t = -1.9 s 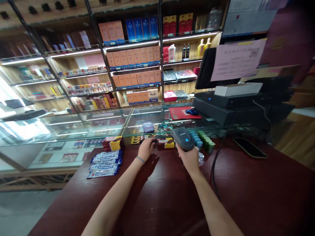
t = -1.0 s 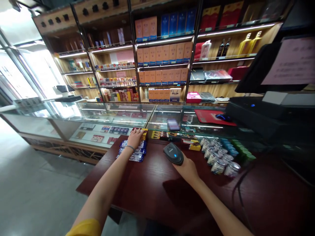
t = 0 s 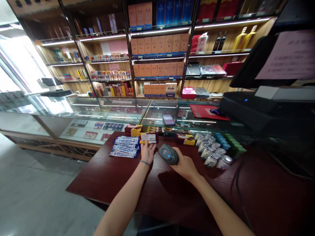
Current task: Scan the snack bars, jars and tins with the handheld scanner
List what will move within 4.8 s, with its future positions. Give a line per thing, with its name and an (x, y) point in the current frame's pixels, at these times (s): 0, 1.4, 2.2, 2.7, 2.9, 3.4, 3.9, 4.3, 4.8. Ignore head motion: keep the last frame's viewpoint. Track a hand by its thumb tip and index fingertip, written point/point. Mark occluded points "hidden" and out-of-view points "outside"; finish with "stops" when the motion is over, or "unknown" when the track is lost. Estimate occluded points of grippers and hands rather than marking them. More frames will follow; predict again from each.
black handheld barcode scanner: (168, 155) (221, 137) (231, 138) (201, 139) (190, 139) (173, 146) (178, 148) (171, 152) (172, 152)
yellow and brown snack bar: (148, 138) (183, 130) (189, 134) (186, 135) stops
yellow and brown snack bar: (134, 127) (134, 127) (134, 127) (134, 127) (134, 127) (134, 128) (147, 131) (150, 138) (151, 137)
left hand: (146, 139)/(145, 137) (181, 136)/(183, 134) (188, 141)/(193, 139) (160, 132)/(163, 127) (144, 131)/(146, 124) (135, 133)/(138, 128) (146, 134)/(145, 133) (151, 141)/(149, 139) (151, 141)/(149, 138)
right hand: (171, 161)/(171, 151) (214, 141)/(218, 137) (222, 140)/(223, 140) unknown

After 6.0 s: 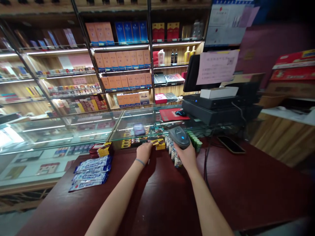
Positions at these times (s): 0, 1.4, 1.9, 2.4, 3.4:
black handheld barcode scanner: (180, 138) (169, 142) (147, 154) (146, 155) (140, 166)
yellow and brown snack bar: (101, 146) (101, 146) (100, 148) (105, 145) (120, 155)
left hand: (152, 146)/(153, 146) (121, 145)/(123, 139) (106, 154)/(108, 146) (103, 151)/(104, 143) (117, 159)/(117, 158)
right hand: (174, 143)/(178, 139) (163, 150)/(165, 146) (146, 162)/(148, 154) (146, 163)/(147, 157) (141, 173)/(143, 163)

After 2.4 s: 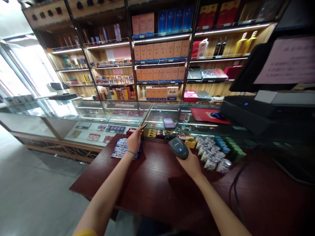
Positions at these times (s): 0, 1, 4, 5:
black handheld barcode scanner: (179, 148) (170, 156) hidden (181, 149)
yellow and brown snack bar: (141, 129) (151, 141) hidden (187, 136)
left hand: (140, 134)/(141, 128) (148, 144)/(149, 143) (142, 133)/(144, 128) (140, 134)/(142, 130)
right hand: (178, 155)/(179, 150) (171, 162)/(173, 154) unknown

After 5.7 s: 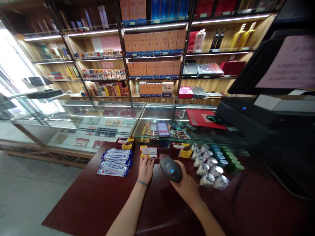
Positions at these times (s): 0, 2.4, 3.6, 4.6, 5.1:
black handheld barcode scanner: (171, 170) (205, 163) (183, 165) (169, 170) (200, 160)
yellow and brown snack bar: (149, 151) (183, 146) (183, 146) (183, 146) hidden
yellow and brown snack bar: (125, 140) (125, 140) (139, 145) (143, 152) (154, 153)
left hand: (146, 155)/(145, 153) (155, 151)/(155, 147) (138, 149)/(135, 147) (144, 156)/(141, 154) (154, 156)/(152, 152)
right hand: (174, 178)/(174, 163) (195, 167)/(197, 169) (179, 173)/(184, 161) (171, 181)/(173, 170) (194, 168)/(198, 160)

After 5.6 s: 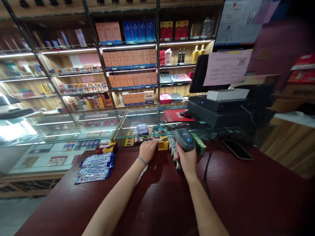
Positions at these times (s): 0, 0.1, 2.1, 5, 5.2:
black handheld barcode scanner: (185, 140) (186, 140) (161, 149) hidden (191, 140)
yellow and brown snack bar: (107, 146) (107, 146) (107, 147) (163, 138) (163, 137)
left hand: (157, 146)/(157, 142) (162, 146)/(162, 143) (107, 151)/(113, 146) (162, 145)/(166, 141) (162, 145)/(167, 140)
right hand: (177, 143)/(181, 141) (178, 142)/(182, 141) (156, 155)/(161, 147) unknown

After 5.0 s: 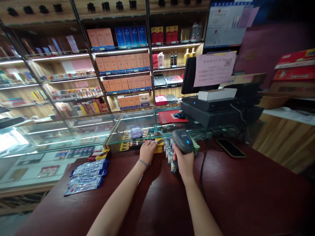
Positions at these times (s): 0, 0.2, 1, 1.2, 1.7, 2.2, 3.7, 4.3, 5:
black handheld barcode scanner: hidden (182, 141) (154, 156) (148, 159) (147, 161) (149, 158) (173, 142) (183, 141) (165, 147)
yellow and brown snack bar: (100, 153) (100, 153) (100, 153) (100, 153) (99, 154) (109, 150) (138, 141) (156, 140) (148, 143)
left hand: (155, 148)/(160, 144) (155, 148)/(160, 143) (104, 159)/(105, 151) (96, 160)/(101, 152) (99, 158)/(104, 154) (108, 153)/(110, 153) (139, 146)/(139, 142) (155, 148)/(159, 143) (116, 159)/(119, 150)

